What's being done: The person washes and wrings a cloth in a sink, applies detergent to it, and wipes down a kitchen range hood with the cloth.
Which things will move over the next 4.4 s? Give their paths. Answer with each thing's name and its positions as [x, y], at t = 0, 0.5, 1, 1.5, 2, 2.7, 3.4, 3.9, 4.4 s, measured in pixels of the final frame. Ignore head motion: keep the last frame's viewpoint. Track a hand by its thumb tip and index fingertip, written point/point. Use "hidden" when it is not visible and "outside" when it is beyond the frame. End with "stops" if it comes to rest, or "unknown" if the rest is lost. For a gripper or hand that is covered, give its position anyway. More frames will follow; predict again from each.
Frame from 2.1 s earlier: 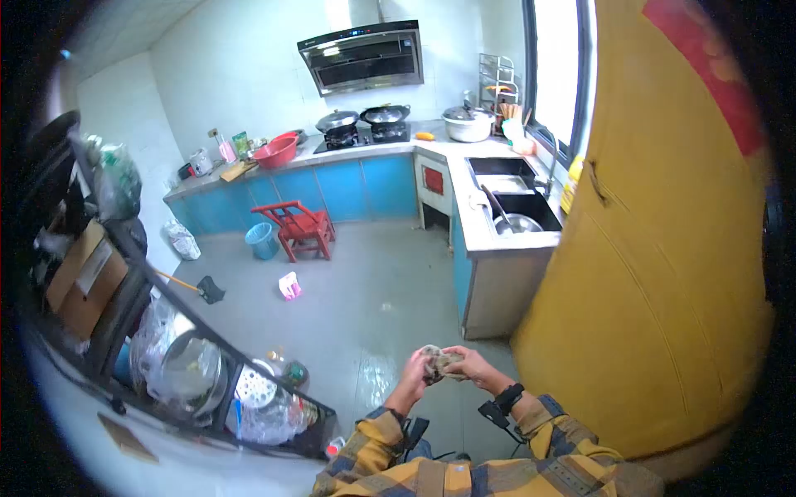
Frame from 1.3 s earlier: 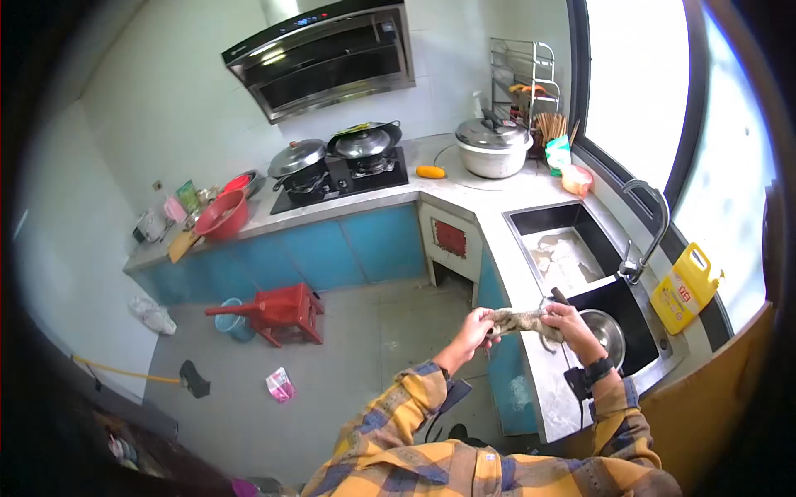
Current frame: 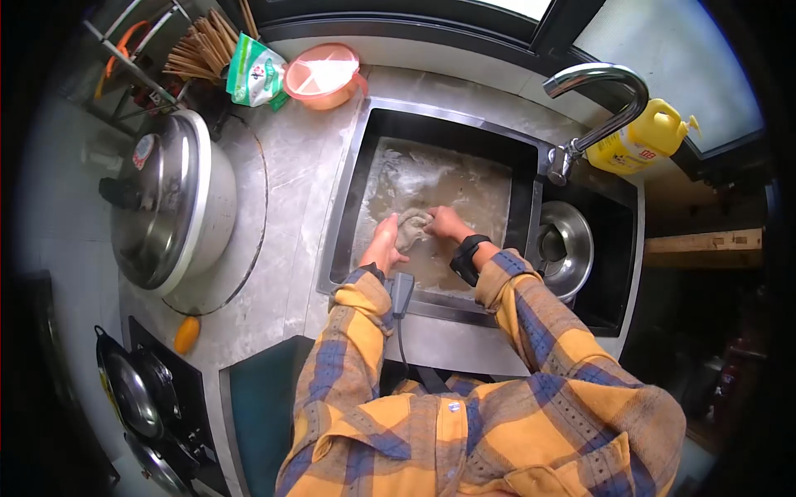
beige cleaning cloth: [413, 227] [411, 218] [429, 218] [421, 192] [435, 213] [408, 213] [439, 196] hidden hidden
left hand: [394, 211]/[393, 220] [393, 188]/[414, 201] [423, 196]/[433, 199] [408, 175]/[431, 191] [429, 196]/[438, 200] [401, 186]/[413, 195] [439, 205]/[445, 198] [483, 185]/[476, 160] [502, 196]/[495, 179]
right hand: [426, 227]/[427, 209] [405, 195]/[404, 204] [425, 182]/[429, 191] [425, 197]/[427, 194] [436, 187]/[433, 179] [407, 196]/[408, 199] [432, 199]/[427, 189] [417, 167]/[414, 169] [430, 170]/[421, 174]

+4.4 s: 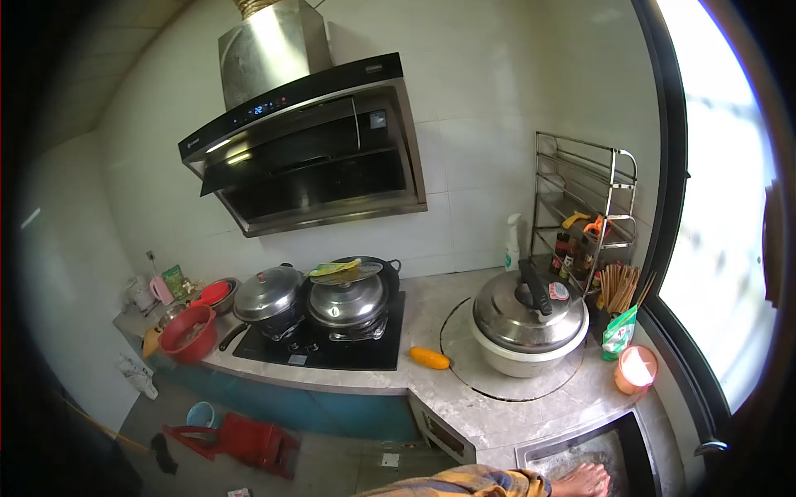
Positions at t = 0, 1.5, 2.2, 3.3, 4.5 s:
beige cleaning cloth: hidden [344, 471] [172, 446] [129, 390] [143, 318]
left hand: [594, 496]/[601, 486] [343, 479]/[359, 470] [162, 445]/[168, 440] [129, 396]/[127, 389] [141, 312]/[150, 315]
right hand: [591, 457]/[585, 457] [345, 459]/[351, 455] [216, 448]/[224, 452] [207, 443]/[209, 436] [189, 440]/[195, 441]

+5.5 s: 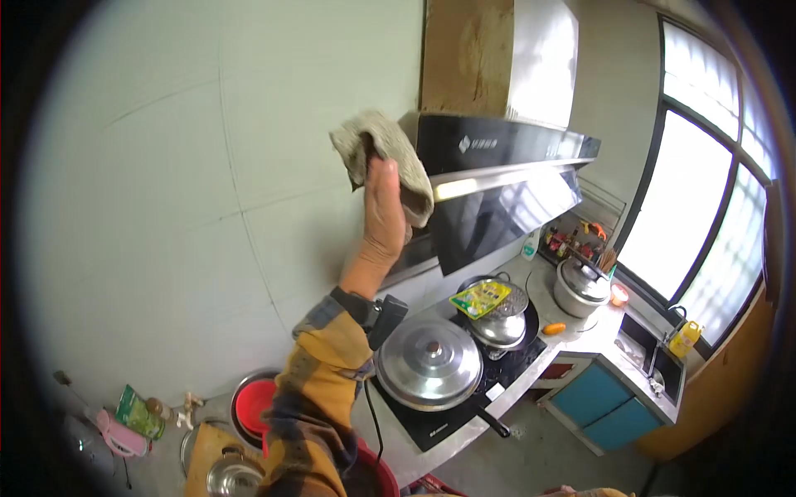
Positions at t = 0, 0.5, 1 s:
beige cleaning cloth: [383, 159] [356, 245] [403, 140]
left hand: [383, 168]/[382, 146] [380, 222]/[349, 204] [408, 161]/[397, 124]

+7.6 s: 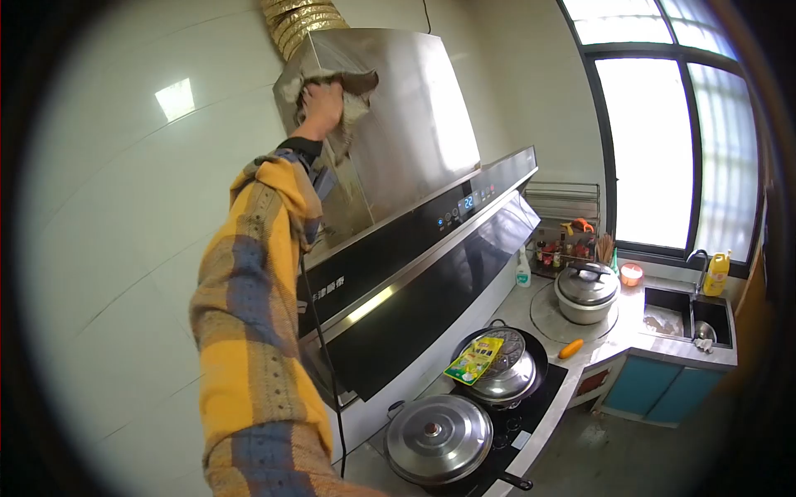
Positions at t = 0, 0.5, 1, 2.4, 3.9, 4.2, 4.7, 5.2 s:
beige cleaning cloth: hidden hidden [345, 189] [534, 493] [648, 381] [694, 323] [731, 275] [732, 268]

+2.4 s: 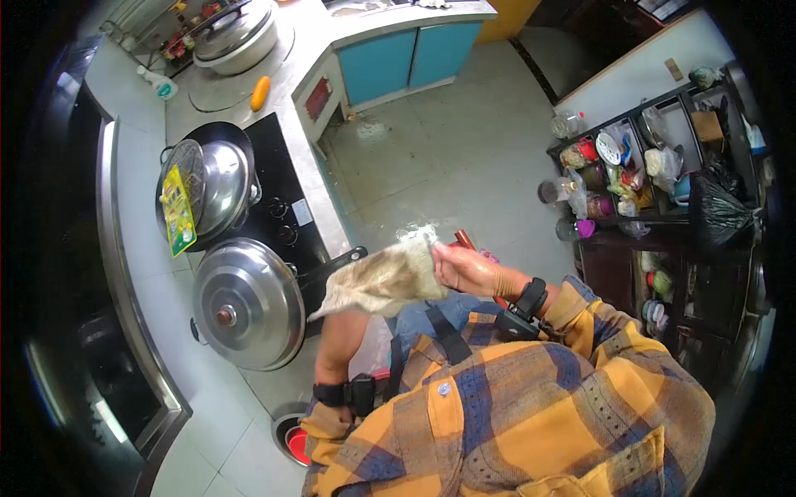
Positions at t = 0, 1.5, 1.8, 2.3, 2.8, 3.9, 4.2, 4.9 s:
beige cleaning cloth: [383, 278] [382, 52] outside outside outside outside outside [469, 70]
left hand: [364, 295]/[366, 271] [391, 43]/[387, 45] outside outside outside outside outside [459, 68]/[446, 59]
right hand: [438, 255]/[421, 264] [413, 44]/[405, 41] outside outside outside outside outside [470, 65]/[452, 69]

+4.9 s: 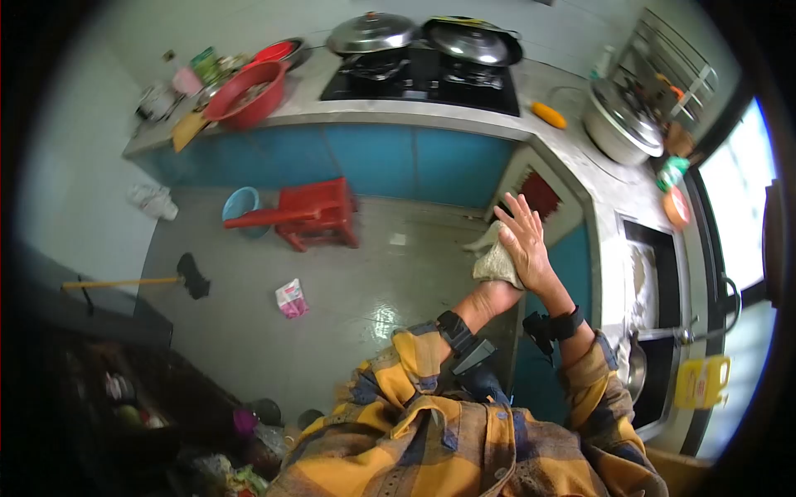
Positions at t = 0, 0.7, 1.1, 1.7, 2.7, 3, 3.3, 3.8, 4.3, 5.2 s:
beige cleaning cloth: [498, 258] [295, 198] [225, 213] [169, 209] [157, 146] [166, 127] [210, 63] outside outside hidden
left hand: [504, 238]/[527, 233] [284, 207]/[303, 189] [207, 223]/[218, 210] [152, 210]/[164, 203] [145, 145]/[156, 137] [161, 122]/[173, 116] [211, 51]/[225, 45] outside unknown
right hand: [501, 233]/[501, 208] [307, 217]/[304, 184] [284, 198]/[290, 182] [276, 215]/[292, 203] [274, 237]/[281, 222] [268, 232]/[275, 220] [270, 232]/[277, 222] [343, 61]/[353, 60] unknown

